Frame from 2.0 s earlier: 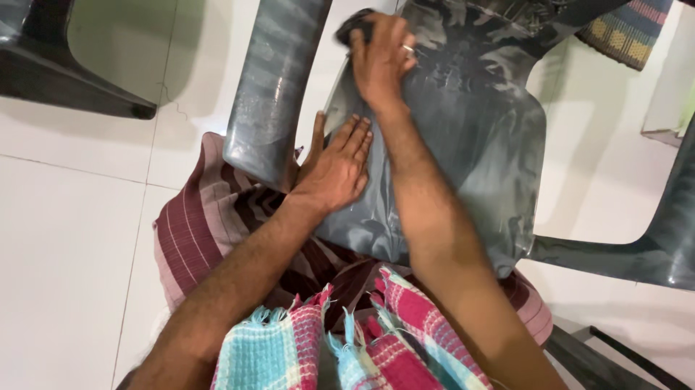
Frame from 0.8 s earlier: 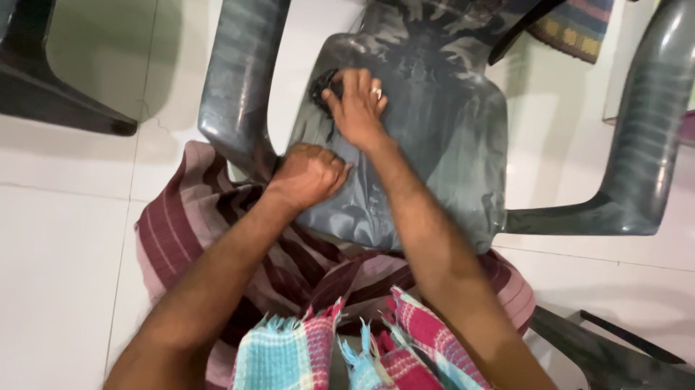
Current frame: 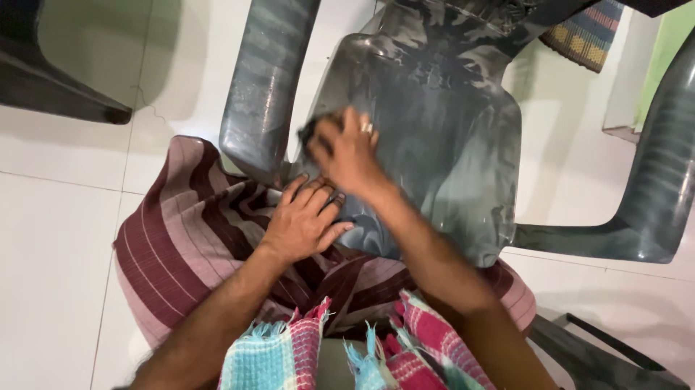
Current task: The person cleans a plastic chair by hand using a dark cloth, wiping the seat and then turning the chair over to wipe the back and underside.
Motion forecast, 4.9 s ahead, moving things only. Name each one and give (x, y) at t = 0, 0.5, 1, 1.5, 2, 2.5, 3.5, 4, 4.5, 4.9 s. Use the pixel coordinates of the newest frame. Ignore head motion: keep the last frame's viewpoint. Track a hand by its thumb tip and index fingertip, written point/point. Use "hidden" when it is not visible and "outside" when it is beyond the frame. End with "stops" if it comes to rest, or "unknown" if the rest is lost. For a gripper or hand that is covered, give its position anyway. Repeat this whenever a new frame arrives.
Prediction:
dark cleaning cloth: (320, 135) (366, 40) (390, 72) (353, 129) (334, 160) (330, 156) (337, 188) (328, 198) (435, 194) (363, 200)
left hand: (349, 225)/(339, 197) (352, 222)/(340, 200) (374, 199)/(358, 176) (379, 69)/(361, 81) (382, 71)/(360, 80) (399, 60)/(359, 67) (384, 100)/(360, 68) (363, 121)/(361, 94) stops
right hand: (313, 147)/(319, 133) (359, 43)/(376, 32) (376, 75)/(396, 64) (341, 143)/(355, 116) (324, 172)/(320, 144) (317, 169)/(316, 136) (332, 202)/(342, 179) (323, 209)/(336, 190) (420, 200)/(446, 185) (359, 220)/(368, 199)

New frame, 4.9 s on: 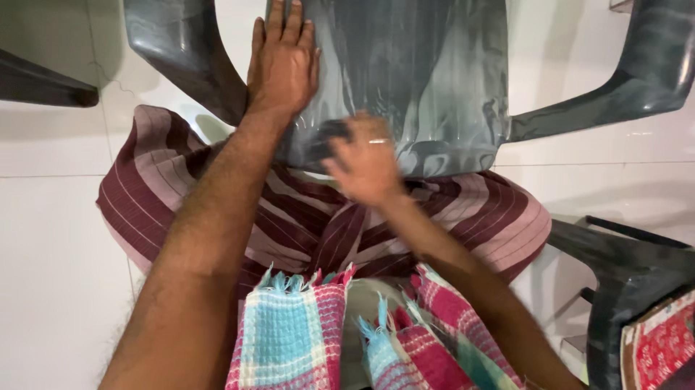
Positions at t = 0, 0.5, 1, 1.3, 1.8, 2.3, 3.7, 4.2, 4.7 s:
dark cleaning cloth: (331, 141) (309, 139) (441, 105) (345, 128) (341, 107) (449, 81) (413, 108) outside (412, 136)
left hand: (317, 51)/(308, 21) (320, 51)/(311, 22) (318, 47)/(309, 18) (318, 50)/(307, 19) (319, 49)/(309, 21) (367, 109)/(354, 67) (362, 110)/(350, 72) stops
right hand: (330, 163)/(337, 139) (297, 162)/(313, 134) (420, 108)/(449, 92) (343, 154)/(344, 131) (330, 134)/(348, 110) (433, 96)/(453, 76) (425, 120)/(425, 106) outside (414, 142)/(425, 136)

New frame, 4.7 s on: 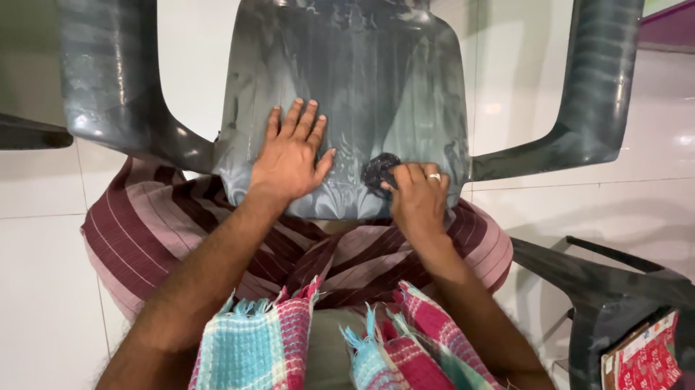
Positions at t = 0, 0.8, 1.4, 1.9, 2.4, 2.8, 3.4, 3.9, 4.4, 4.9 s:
dark cleaning cloth: (382, 173) (383, 54) (382, 113) (368, 57) (373, 124) (377, 24) (367, 157) (361, 24) (359, 162) (359, 39)
right hand: (385, 179)/(395, 173) (383, 64)/(396, 49) (387, 125)/(388, 107) (366, 72)/(377, 55) (375, 142)/(378, 118) (383, 36)/(383, 16) (367, 171)/(368, 151) (359, 43)/(364, 22) (347, 179)/(357, 159) (355, 39)/(368, 26)

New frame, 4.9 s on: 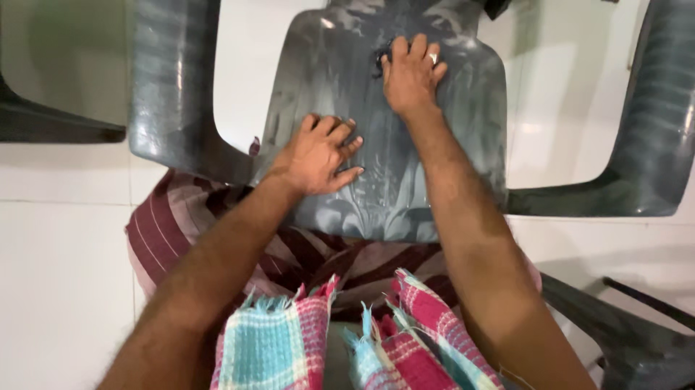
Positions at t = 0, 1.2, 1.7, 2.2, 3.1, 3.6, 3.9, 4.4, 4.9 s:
dark cleaning cloth: (387, 60) (387, 42) (370, 184) (357, 42) (346, 192) (354, 196) (456, 171) (475, 69) (467, 134)
left hand: (357, 172)/(354, 140) (349, 162)/(351, 137) (341, 153)/(342, 125) (340, 154)/(338, 129) (336, 145)/(337, 122) (337, 144)/(338, 119) (336, 145)/(337, 123) (341, 152)/(348, 126) (342, 151)/(348, 127)
right hand: (383, 60)/(397, 46) (385, 53)/(394, 33) (360, 192)/(366, 180) (352, 47)/(359, 30) (339, 215)/(343, 196) (331, 219)/(340, 197) (439, 181)/(456, 166) (458, 80)/(488, 48) (451, 147)/(481, 118)

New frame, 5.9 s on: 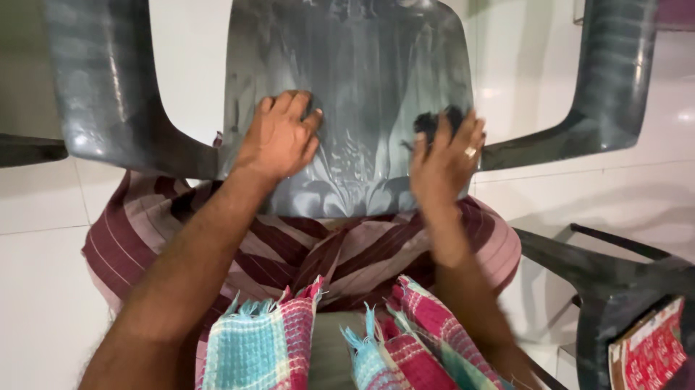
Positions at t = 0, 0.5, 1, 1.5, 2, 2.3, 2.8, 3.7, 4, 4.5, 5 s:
dark cleaning cloth: (437, 127) (447, 150) (443, 143) (489, 135) (524, 93) (486, 126) (479, 148) (358, 123) (344, 128) (414, 149) (293, 143)
left hand: (314, 141)/(317, 113) (312, 136)/(315, 109) (315, 132)/(319, 108) (310, 128)/(316, 101) (338, 146)/(323, 109) (338, 146)/(323, 109) (339, 145)/(324, 109) (297, 131)/(301, 89) (176, 60)/outside (150, 37)/(131, 31) (141, 39)/(126, 41)
right hand: (414, 135)/(438, 111) (431, 164)/(447, 140) (428, 158)/(433, 132) (470, 155)/(479, 137) (507, 124)/(511, 106) (479, 151)/(477, 138) (494, 151)/(516, 152) (389, 153)/(399, 146) (341, 128)/(346, 116) (418, 126)/(427, 105) (289, 137)/(279, 119)

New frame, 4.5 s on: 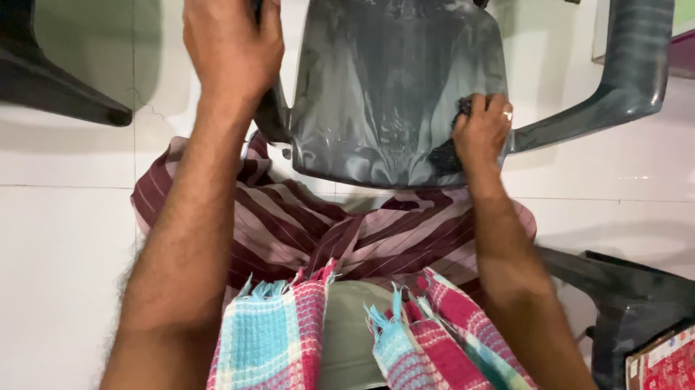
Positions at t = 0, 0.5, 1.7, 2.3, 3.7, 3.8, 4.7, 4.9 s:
dark cleaning cloth: (454, 141) (346, 124) (346, 130) (419, 125) (352, 120) (326, 137) (257, 148) (272, 158)
gray plastic armchair: (400, 87) (397, 95) (396, 95) (394, 96) (388, 98) (387, 101) (393, 101) (392, 99)
left hand: (274, 0)/outside (266, 2)/(253, 2) (264, 2)/(246, 0) (265, 3)/outside (263, 2)/outside outside outside outside
right hand: (460, 120)/(470, 101) (343, 118)/(338, 101) (335, 156)/(336, 123) (395, 140)/(422, 108) (345, 133)/(363, 108) (321, 155)/(335, 127) (270, 162)/(254, 155) (291, 165)/(274, 149)

